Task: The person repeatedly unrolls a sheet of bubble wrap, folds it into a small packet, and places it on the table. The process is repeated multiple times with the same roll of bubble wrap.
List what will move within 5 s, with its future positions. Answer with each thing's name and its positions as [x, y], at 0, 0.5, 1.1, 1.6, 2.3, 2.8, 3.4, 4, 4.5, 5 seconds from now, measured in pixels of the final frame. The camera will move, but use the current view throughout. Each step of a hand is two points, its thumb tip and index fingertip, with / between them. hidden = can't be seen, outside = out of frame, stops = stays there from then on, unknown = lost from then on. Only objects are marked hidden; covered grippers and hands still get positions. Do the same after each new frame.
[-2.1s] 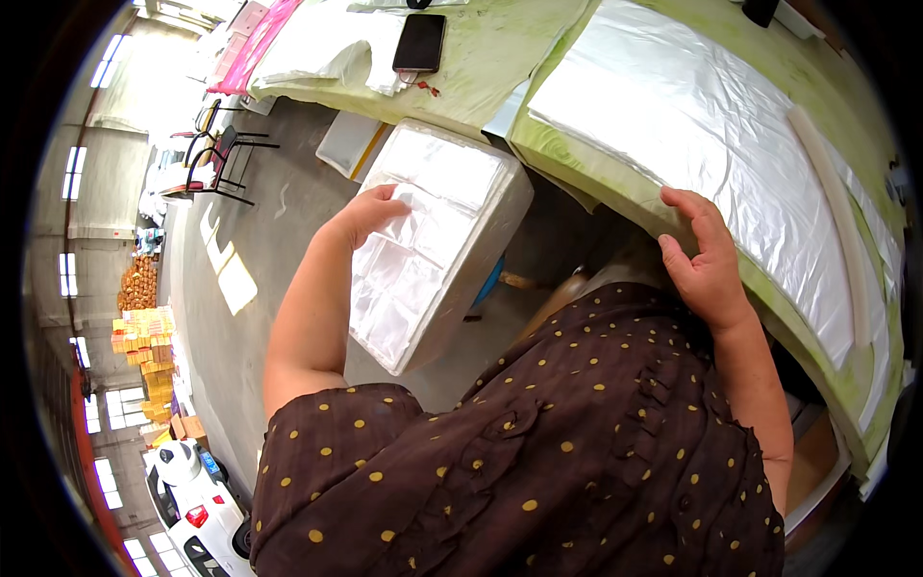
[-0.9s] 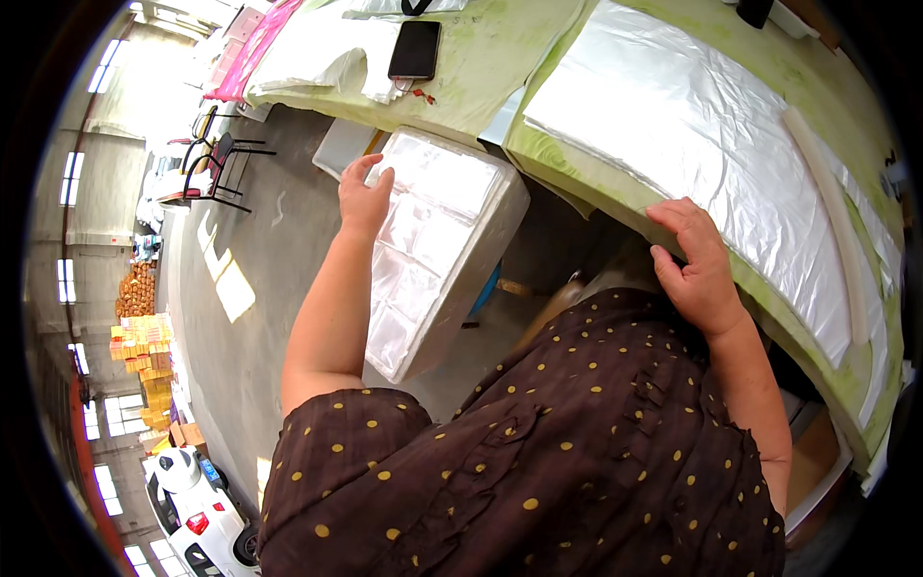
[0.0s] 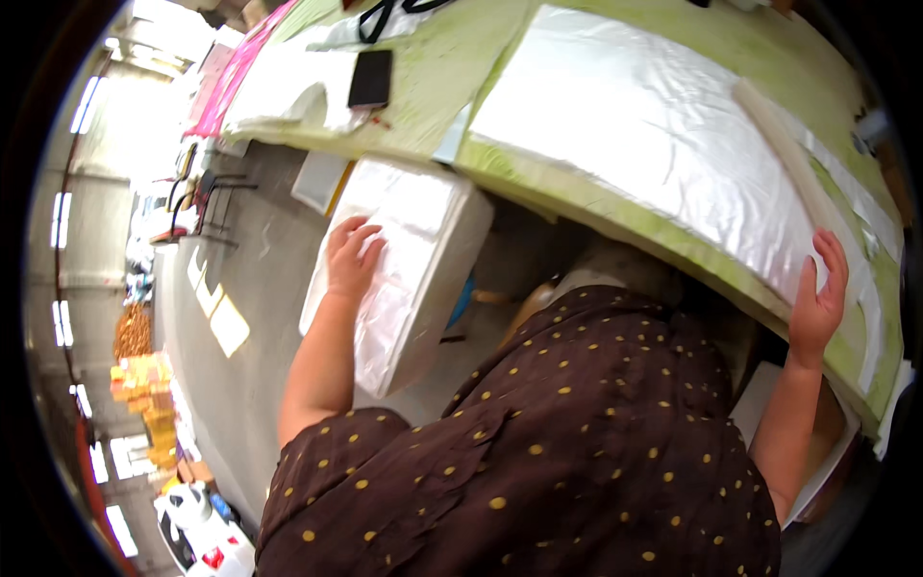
white plastic tube: [796, 166] [807, 208] [773, 209] [773, 209] [773, 209] [773, 209] [773, 209] [773, 209] [765, 208] [736, 187]
thin white plastic apron: [678, 137] [678, 137] [678, 137] [678, 161] [681, 165] [677, 160] [680, 160] [677, 167] [701, 160] [691, 169]
left hand: [378, 241]/[376, 230] [654, 201]/[669, 165] [805, 277]/[816, 259] [799, 293]/[796, 275] [801, 278]/[795, 270] [810, 261]/[803, 257] [861, 230]/[853, 226] [625, 70]/[623, 42] [727, 213]/[743, 185] [752, 207]/[753, 188]
right hand: [811, 261]/[817, 238] [780, 286]/[804, 238] [766, 320]/[774, 293] [781, 351]/[789, 335] [793, 326]/[808, 310] [816, 289]/[825, 273] [837, 271]/[860, 251] [843, 275]/[856, 265] [744, 272]/[755, 244] [764, 232]/[780, 208]

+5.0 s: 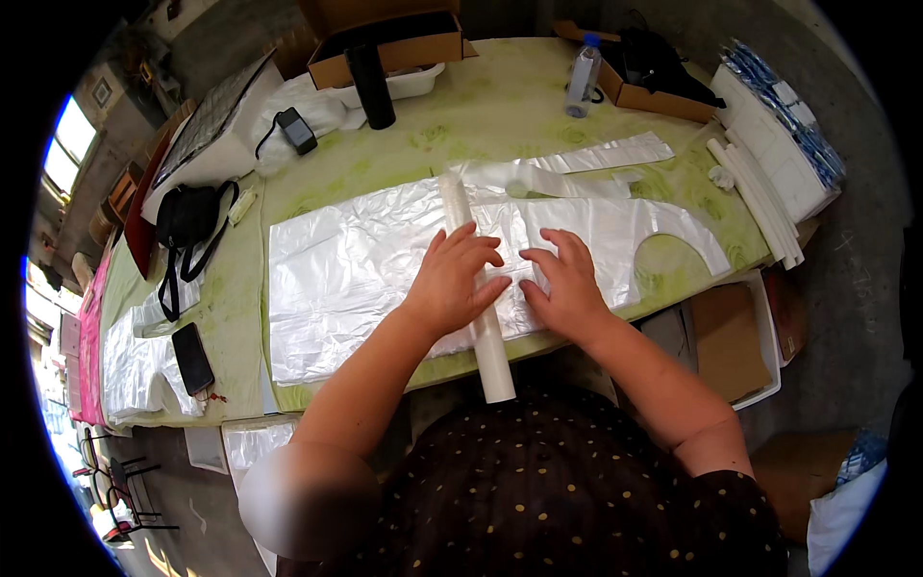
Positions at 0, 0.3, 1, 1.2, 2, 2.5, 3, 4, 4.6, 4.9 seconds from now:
white plastic tube: [475, 283] [457, 284] [453, 286] [459, 285] [414, 298] [328, 306] [275, 298] [526, 317] [525, 317] [591, 373]
thin white plastic apron: [461, 267] [451, 262] [450, 265] [456, 264] [413, 270] [330, 286] [276, 288] [513, 298] [510, 301] [504, 292]
left hand: [500, 282]/[495, 264] [469, 310]/[474, 275] [466, 312]/[472, 277] [472, 306]/[475, 268] [431, 327]/[422, 305] [357, 318]/[346, 289] [303, 309]/[260, 286] [458, 243]/[420, 209] [440, 216]/[441, 219] [443, 221]/[441, 224]
right hand: [527, 286]/[526, 257] [478, 221]/[487, 191] [549, 250]/[552, 211] [525, 234]/[534, 194] [490, 376]/[478, 368] [496, 389]/[485, 387] [514, 391]/[506, 388] [568, 406]/[559, 347] [578, 413]/[574, 347] [660, 469]/[654, 434]

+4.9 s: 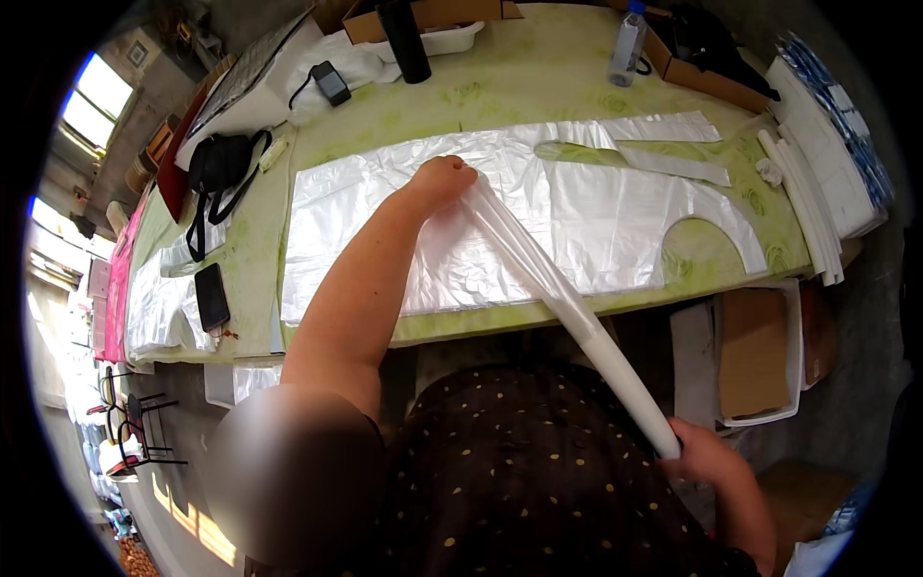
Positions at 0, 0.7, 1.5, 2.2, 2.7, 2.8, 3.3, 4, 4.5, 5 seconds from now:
white plastic tube: [603, 353] [572, 284] [582, 180] stops
thin white plastic apron: [526, 257] [514, 287] [511, 283] [507, 251] [504, 277] [512, 299] [512, 305] [505, 265] [506, 271] [498, 306]
left hand: [468, 177]/[467, 181] [507, 349]/[541, 299] [512, 314]/[530, 278] [523, 287]/[516, 230] [508, 330]/[517, 265] [493, 340]/[523, 286] [491, 316]/[503, 277] [487, 278]/[477, 238] [518, 304]/[517, 247] [491, 340]/[502, 331]
right hand: [657, 470]/[659, 431] [653, 333]/[659, 292] [544, 306]/[537, 277] [528, 259]/[531, 250] [536, 305]/[535, 276] [542, 330]/[541, 297] [554, 313]/[536, 290] [538, 278]/[539, 236] [537, 285]/[529, 240] [531, 315]/[519, 277]

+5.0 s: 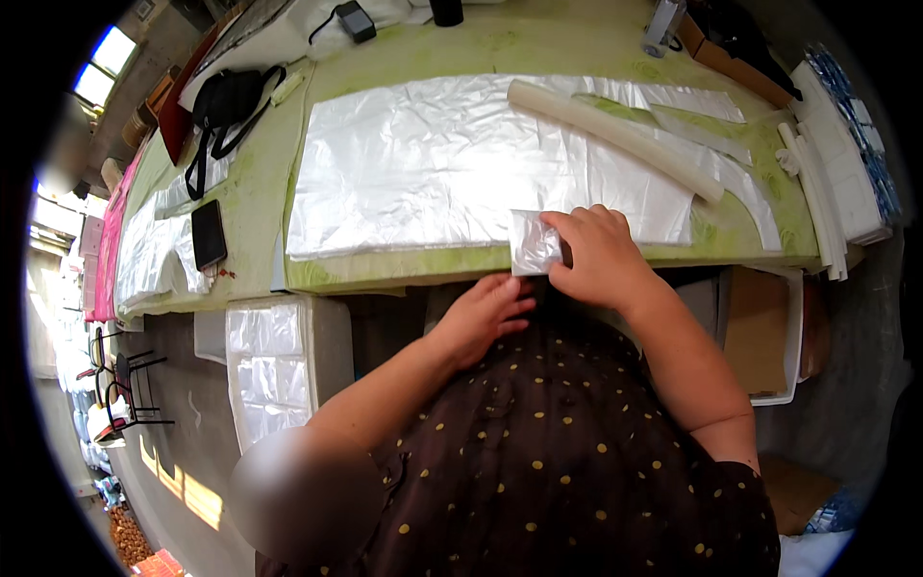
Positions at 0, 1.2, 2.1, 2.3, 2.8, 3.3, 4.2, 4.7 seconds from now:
white plastic tube: [619, 133] [619, 133] [608, 129] [625, 139] [586, 181] [574, 181] stops
thin white plastic apron: [535, 242] [310, 198] [267, 234] [266, 229] [262, 212] stops
thin white plastic apron: [490, 159] [490, 159] [490, 159] [490, 159] [490, 159] [490, 159] [550, 171] [553, 164]
left hand: [516, 284]/[524, 277] [298, 220]/[303, 207] [287, 209]/[272, 193] [286, 210]/[271, 194] [339, 172]/[332, 139] [649, 228]/[653, 202] [645, 193]/[635, 188] [686, 160]/[666, 145]
right hand: [561, 260]/[550, 220] [612, 215]/[614, 208] [672, 189]/[670, 150] [676, 210]/[673, 168] [596, 244]/[605, 201] [621, 291]/[618, 264] [659, 266]/[659, 247] [676, 181]/[688, 142]

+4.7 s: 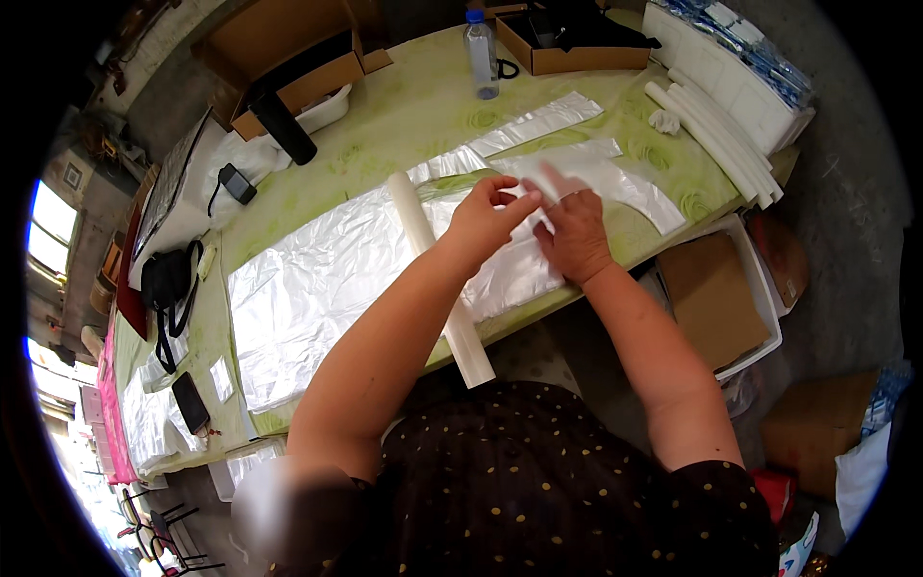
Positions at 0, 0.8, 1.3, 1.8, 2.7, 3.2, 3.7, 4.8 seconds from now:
white plastic tube: [434, 270] [434, 270] [434, 270] [409, 292] [374, 309] [376, 307] [359, 311] [243, 346]
thin white plastic apron: [410, 270] [426, 277] [431, 261] [424, 265] [403, 285] [404, 273] [398, 261] [258, 317]
left hand: [529, 201]/[513, 192] [300, 276]/[284, 255] [430, 292]/[414, 255] [414, 269]/[413, 257] [385, 308]/[389, 272] [385, 302]/[385, 268] [383, 317]/[393, 295] [267, 355]/[233, 331]
right hand: [540, 219]/[530, 179] [564, 208]/[558, 190] [517, 251]/[506, 232] [442, 312]/[435, 301] [621, 147]/[650, 132] [453, 227]/[459, 188] [377, 358]/[356, 346] [440, 402]/[425, 401]

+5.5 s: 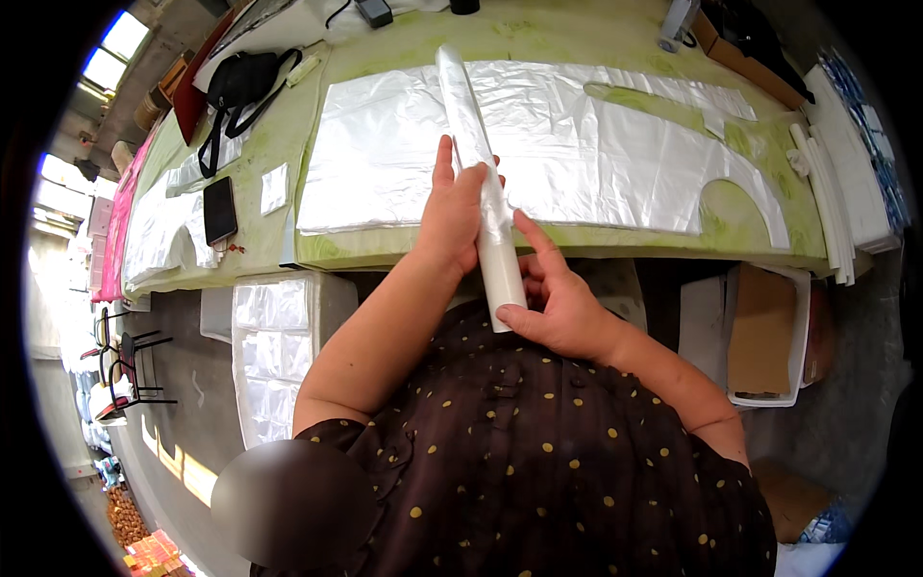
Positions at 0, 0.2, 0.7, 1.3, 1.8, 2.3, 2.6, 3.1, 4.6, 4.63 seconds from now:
white plastic tube: [480, 188] [502, 190] [542, 200] [549, 205] [655, 355] [610, 217] [572, 145] [594, 117] stops
thin white plastic apron: [473, 156] [495, 158] [534, 186] [537, 189] [527, 181] [530, 213] [528, 230] [531, 228] [527, 173] [527, 168]
left hand: [482, 171]/[445, 144] [519, 201]/[481, 158] [488, 115]/[459, 88] [471, 93]/[472, 103] [471, 98]/[456, 89] [514, 273]/[545, 208] [510, 259]/[548, 224] [521, 262]/[545, 228] [507, 217]/[494, 159] [508, 213]/[492, 158]
right hand: [502, 317]/[513, 219] [520, 313]/[524, 225] [581, 328]/[577, 254] [606, 327]/[612, 250] [684, 440]/[687, 411] [685, 299]/[693, 261] [651, 198]/[659, 164] [565, 262]/[541, 230] [536, 178]/[537, 181] [535, 171]/[536, 175]

